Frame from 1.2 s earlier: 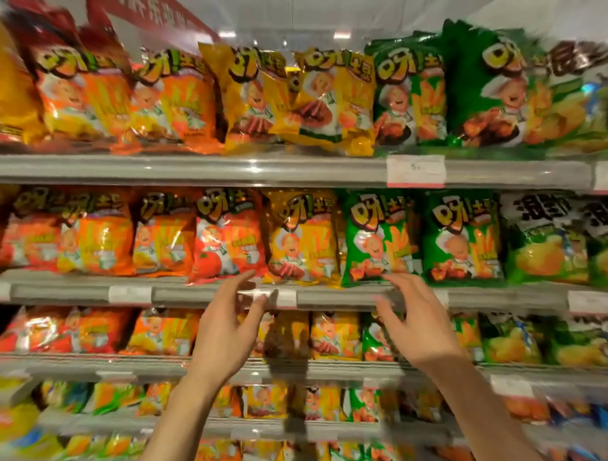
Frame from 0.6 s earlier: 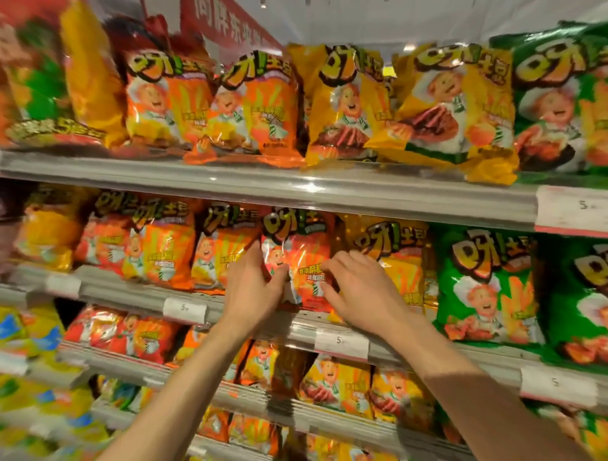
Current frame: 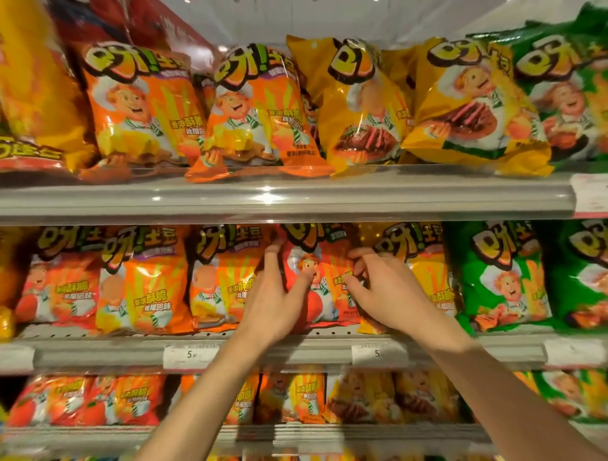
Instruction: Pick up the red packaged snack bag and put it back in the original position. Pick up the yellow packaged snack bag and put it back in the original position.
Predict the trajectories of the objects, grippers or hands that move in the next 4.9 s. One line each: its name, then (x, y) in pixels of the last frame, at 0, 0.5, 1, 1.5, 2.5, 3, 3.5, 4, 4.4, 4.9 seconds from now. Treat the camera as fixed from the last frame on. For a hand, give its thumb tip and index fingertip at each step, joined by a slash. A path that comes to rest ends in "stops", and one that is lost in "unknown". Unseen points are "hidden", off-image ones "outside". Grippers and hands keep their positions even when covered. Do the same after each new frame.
red snack bag: (319, 276) (303, 279) (280, 313) (57, 451) (2, 293) outside outside outside outside outside
yellow snack bag: (6, 280) (6, 280) (6, 280) (6, 280) outside outside outside outside outside outside
left hand: (311, 265)/(281, 236) (276, 258)/(254, 231) (258, 322)/(231, 285) (52, 452)/(45, 390) outside outside outside outside outside outside
right hand: (344, 275)/(354, 275) (332, 248)/(342, 243) (307, 310)/(302, 307) (108, 429)/(127, 407) outside/(79, 267) outside/(42, 288) outside/(60, 283) outside/(25, 261) outside outside/(4, 264)

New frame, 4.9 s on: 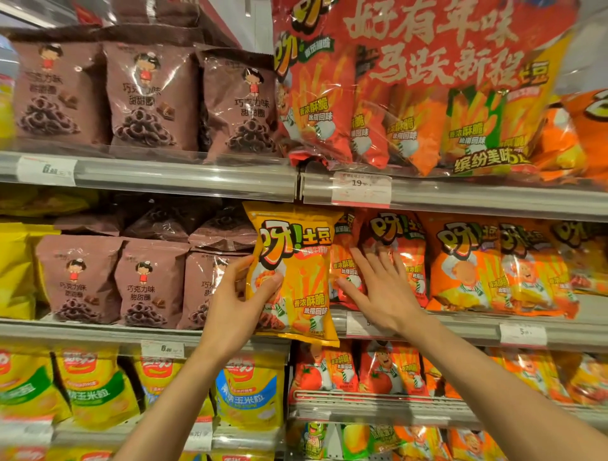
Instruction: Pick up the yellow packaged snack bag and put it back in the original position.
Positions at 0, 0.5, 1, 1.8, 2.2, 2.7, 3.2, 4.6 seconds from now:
yellow snack bag: (294, 272) (307, 272) (334, 286) outside outside outside outside outside
left hand: (278, 277)/(261, 257) (290, 276)/(273, 257) (306, 284)/(297, 268) outside/(605, 336) outside outside outside/(587, 244) outside/(604, 239)
right hand: (343, 277)/(355, 246) (340, 266)/(345, 251) (359, 277)/(354, 290) outside outside outside outside outside

